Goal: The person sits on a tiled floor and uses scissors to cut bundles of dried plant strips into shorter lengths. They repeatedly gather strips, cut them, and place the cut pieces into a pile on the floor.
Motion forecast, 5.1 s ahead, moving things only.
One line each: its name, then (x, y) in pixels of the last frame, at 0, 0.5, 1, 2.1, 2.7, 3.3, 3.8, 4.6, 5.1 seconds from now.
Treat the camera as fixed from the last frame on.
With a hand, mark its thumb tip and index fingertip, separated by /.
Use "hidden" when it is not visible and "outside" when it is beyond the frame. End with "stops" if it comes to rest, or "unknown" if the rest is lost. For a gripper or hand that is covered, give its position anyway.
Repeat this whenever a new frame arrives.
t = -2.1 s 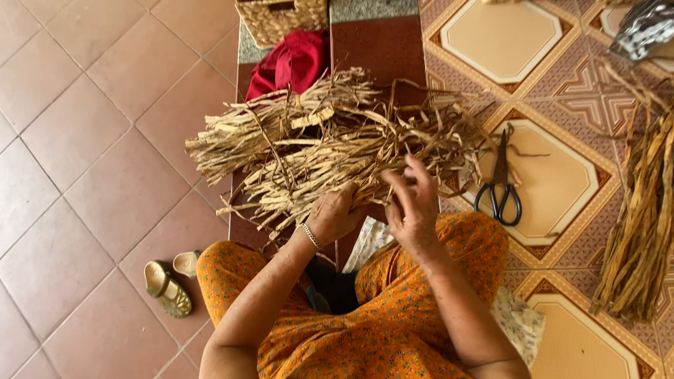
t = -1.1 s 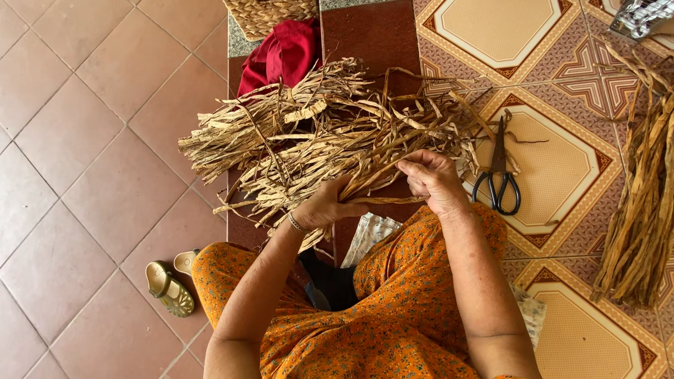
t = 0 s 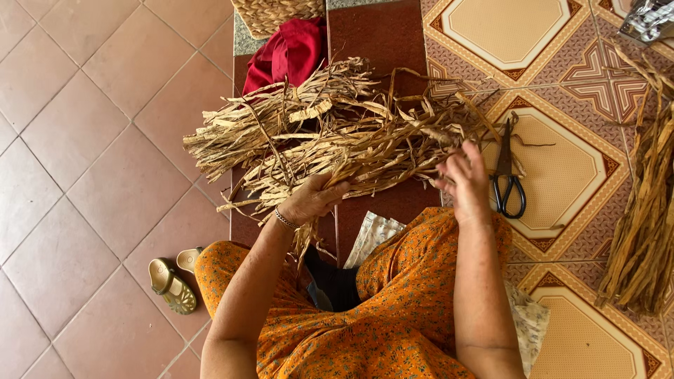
black-handled scissors: (504, 173) (504, 173) (504, 173) (504, 173) (504, 173) (503, 176) (530, 192) (382, 232) (413, 209)
small bundle of dried plant strips: (369, 172) (377, 173) (374, 173) (384, 198) (380, 183) (356, 162) (337, 161) (337, 162) (324, 175)
left hand: (347, 186)/(348, 189) (353, 209)/(344, 195) (324, 195)/(327, 206) (366, 197)/(373, 194) (358, 202)/(357, 208) (344, 185)/(348, 195) (339, 189)/(335, 189) (338, 189)/(334, 189) (317, 196)/(317, 199)
right hand: (455, 159)/(466, 146) (391, 189)/(355, 172) (426, 137)/(414, 142) (429, 143)/(413, 160) (432, 185)/(430, 177) (495, 205)/(515, 193) (529, 212)/(508, 191) (386, 248)/(380, 225) (434, 212)/(393, 209)

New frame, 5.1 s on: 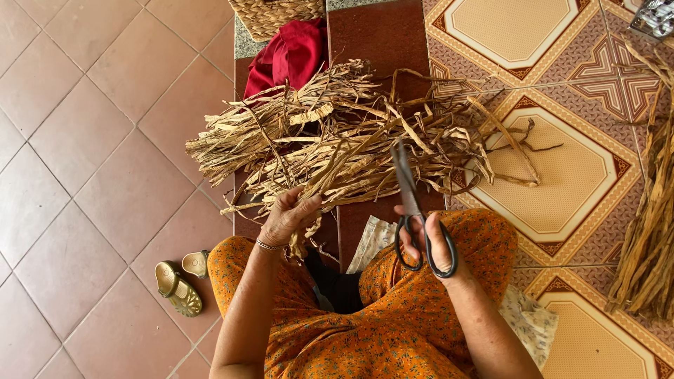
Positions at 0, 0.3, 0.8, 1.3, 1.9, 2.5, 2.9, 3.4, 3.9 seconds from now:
black-handled scissors: (415, 214) (395, 221) (396, 208) (387, 209) (380, 200) (396, 212) (400, 205) (408, 206) (379, 259)
small bundle of dried plant strips: (324, 177) (322, 189) (333, 213) (330, 214) (328, 216) (304, 201) (295, 206) (278, 200) (273, 181)
left hand: (317, 199)/(318, 202) (311, 198)/(316, 209) (322, 229)/(325, 230) (317, 231)/(316, 237) (310, 228)/(319, 228) (292, 208)/(302, 213) (275, 215)/(281, 224) (251, 197)/(264, 206) (246, 185)/(261, 189)
right hand: (437, 215)/(395, 211) (420, 213)/(375, 223) (414, 193)/(377, 208) (402, 206)/(380, 223) (387, 195)/(382, 225) (420, 204)/(376, 213) (429, 200)/(379, 204) (424, 202)/(388, 207) (400, 258)/(362, 256)

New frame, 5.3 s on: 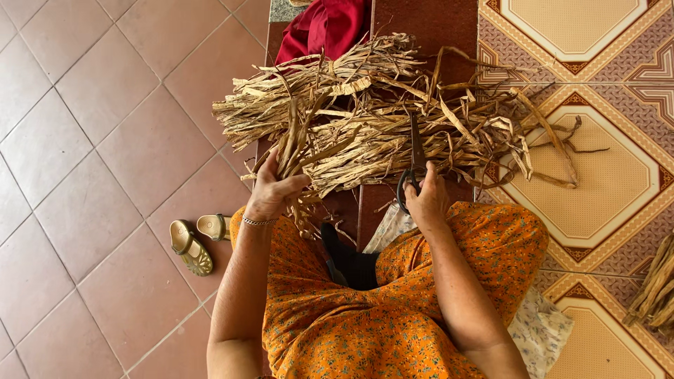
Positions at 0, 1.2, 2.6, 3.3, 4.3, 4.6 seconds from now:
black-handled scissors: (417, 168) (429, 174) (429, 174) (429, 174) (429, 174) (439, 176)
small bundle of dried plant strips: (295, 147) (341, 115) outside outside outside hidden
left hand: (304, 176)/(297, 141) (339, 111)/(342, 86) outside (464, 160)/(470, 157) (374, 152)/(378, 149) (356, 175)/(353, 165)
right hand: (406, 184)/(432, 162) (331, 209)/(331, 175) (655, 264)/(624, 257) outside (627, 240)/(651, 237) (441, 198)/(447, 188)

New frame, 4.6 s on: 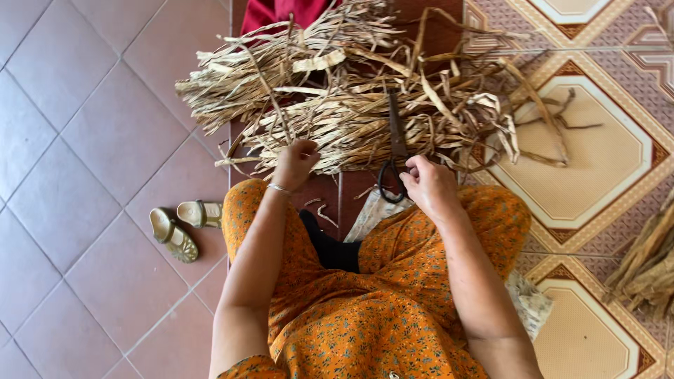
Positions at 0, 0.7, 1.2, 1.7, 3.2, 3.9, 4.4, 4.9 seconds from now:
black-handled scissors: (398, 154) (410, 135) (562, 152) (553, 165) (543, 160) stops
bundle of long golden dried strips: hidden (375, 144) (355, 126) (352, 125) (386, 128) (385, 126) (387, 126) (367, 122)
left hand: (318, 153)/(314, 142) (340, 165)/(333, 150) (332, 149)/(326, 150) (357, 120)/(359, 117) (359, 179)/(359, 179) (372, 186)/(365, 188) (381, 194)/(372, 183) (355, 157)/(355, 160)
right hand: (404, 175)/(411, 164) (405, 150)/(427, 131) (549, 166)/(574, 152) (544, 178)/(557, 171) (378, 154)/(374, 148) (378, 153)/(381, 144) (381, 153)/(383, 146) (372, 164)/(373, 161)

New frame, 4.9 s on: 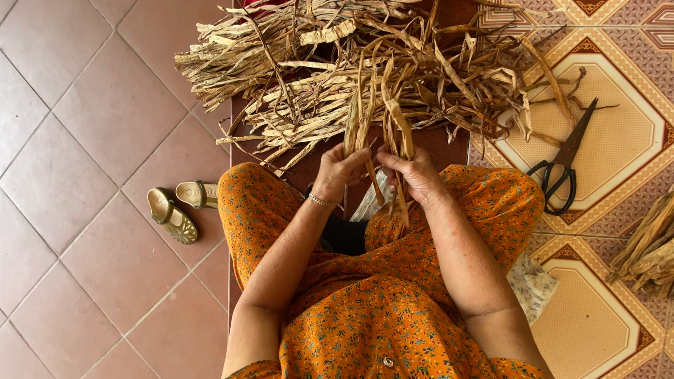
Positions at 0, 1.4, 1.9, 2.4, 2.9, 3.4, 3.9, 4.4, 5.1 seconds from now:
bundle of long golden dried strips: (379, 116) (410, 119) (410, 121) (403, 120) (400, 116) (401, 115) (408, 118) (405, 116) (402, 112)
left hand: (366, 152)/(364, 155) (384, 185)/(382, 181) (384, 194)/(383, 193) (372, 181)/(377, 177) (371, 169)/(374, 167) (371, 168)/(373, 170) (387, 184)/(388, 181) (385, 181)/(387, 182) (389, 174)/(395, 164)
right hand: (382, 159)/(383, 156) (414, 134)/(405, 135) (414, 133)/(402, 133) (401, 150)/(404, 144) (391, 160)/(392, 156) (404, 146)/(400, 145) (418, 137)/(404, 136) (422, 126)/(396, 131) (408, 140)/(396, 135)

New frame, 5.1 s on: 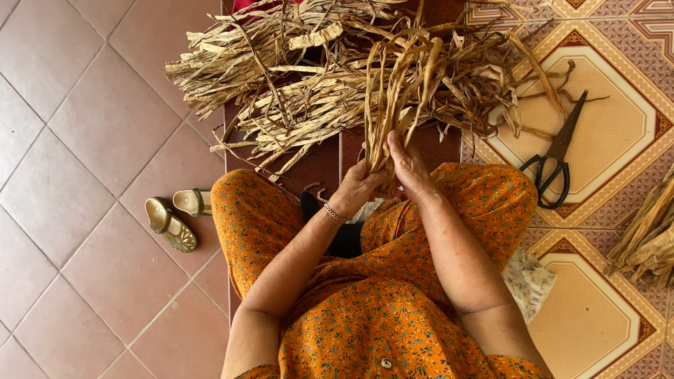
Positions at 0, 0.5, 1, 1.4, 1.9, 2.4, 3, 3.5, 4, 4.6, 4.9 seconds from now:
bundle of long golden dried strips: (393, 108) (368, 99) (339, 101) (311, 98) (320, 94) (373, 101) (336, 136) (349, 177) (333, 177) (177, 180) (169, 132)
left hand: (382, 171)/(389, 161) (358, 156)/(360, 161) (332, 149)/(333, 149) (304, 144)/(303, 147) (321, 149)/(324, 150) (375, 170)/(379, 169) (325, 199)/(324, 203) (286, 260)/(289, 256) (198, 262)/(205, 256) (128, 230)/(133, 235) (116, 189)/(120, 194)
right hand: (400, 137)/(388, 131) (382, 152)/(373, 151) (461, 127)/(448, 135) outside (543, 79)/(535, 69) (436, 100)/(424, 94) (403, 135)/(394, 140) (373, 121)/(363, 129) (510, 58)/(509, 52) (545, 59)/(540, 66) (499, 119)/(527, 119)

